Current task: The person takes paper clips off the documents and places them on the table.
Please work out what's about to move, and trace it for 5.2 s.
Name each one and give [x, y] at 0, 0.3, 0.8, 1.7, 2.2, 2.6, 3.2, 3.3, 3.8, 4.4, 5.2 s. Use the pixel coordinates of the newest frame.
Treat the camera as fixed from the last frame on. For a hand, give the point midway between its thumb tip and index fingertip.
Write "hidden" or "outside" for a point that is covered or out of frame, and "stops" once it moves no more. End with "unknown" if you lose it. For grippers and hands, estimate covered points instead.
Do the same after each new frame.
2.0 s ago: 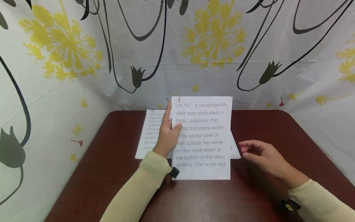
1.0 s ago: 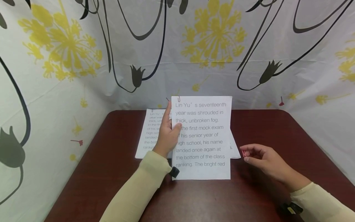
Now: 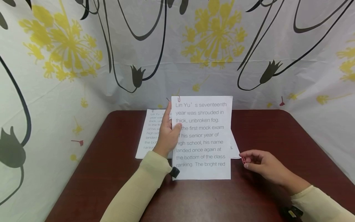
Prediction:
red paper clip: [243, 160] [243, 162] [242, 163] [241, 166] [241, 168] [241, 168] stops
right hand: [245, 160] [245, 162] [243, 163] [243, 167] [243, 169] [243, 170] [243, 168] [243, 166] [245, 149] [241, 133] [233, 118]

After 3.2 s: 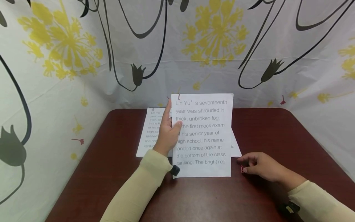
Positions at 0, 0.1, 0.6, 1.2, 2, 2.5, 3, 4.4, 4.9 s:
right hand: [244, 167] [244, 165] [245, 148] [242, 132] [234, 117] [228, 110] [220, 104] [200, 97] [196, 95]

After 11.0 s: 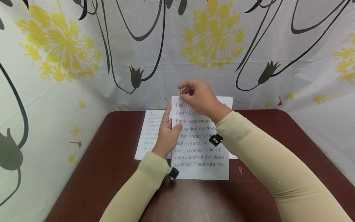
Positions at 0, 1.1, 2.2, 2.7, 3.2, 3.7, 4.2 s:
red paper clip: [181, 92] [191, 89] [211, 98] [221, 102] [229, 105] [235, 110] [243, 114]
right hand: [183, 92] [193, 89] [212, 98] [222, 102] [230, 105] [237, 110] [245, 115]

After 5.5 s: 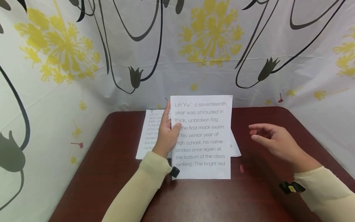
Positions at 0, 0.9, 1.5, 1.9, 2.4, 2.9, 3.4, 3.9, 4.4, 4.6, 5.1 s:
red paper clip: [252, 132] [250, 146] [249, 153] [248, 156] [247, 158] [246, 160] [246, 162] [245, 165] [244, 166] [244, 167] hidden
right hand: [255, 133] [251, 147] [250, 153] [250, 156] [249, 158] [248, 161] [248, 162] [247, 166] stops

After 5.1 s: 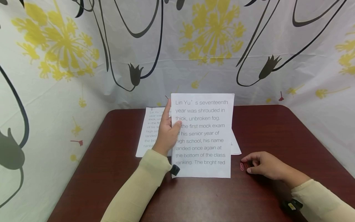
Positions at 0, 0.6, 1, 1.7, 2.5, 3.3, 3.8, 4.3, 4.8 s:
printed white document: [202, 136] [202, 136] [202, 135] [202, 135] [203, 134] [199, 129] [197, 128] [205, 122] [221, 112]
left hand: [179, 110] [179, 110] [179, 110] [179, 110] [179, 109] [173, 106] [170, 105] [179, 109] [192, 117]
right hand: [247, 167] [246, 143] [243, 120] [244, 111] [232, 116] [228, 119] [228, 121] [237, 117] [253, 110]

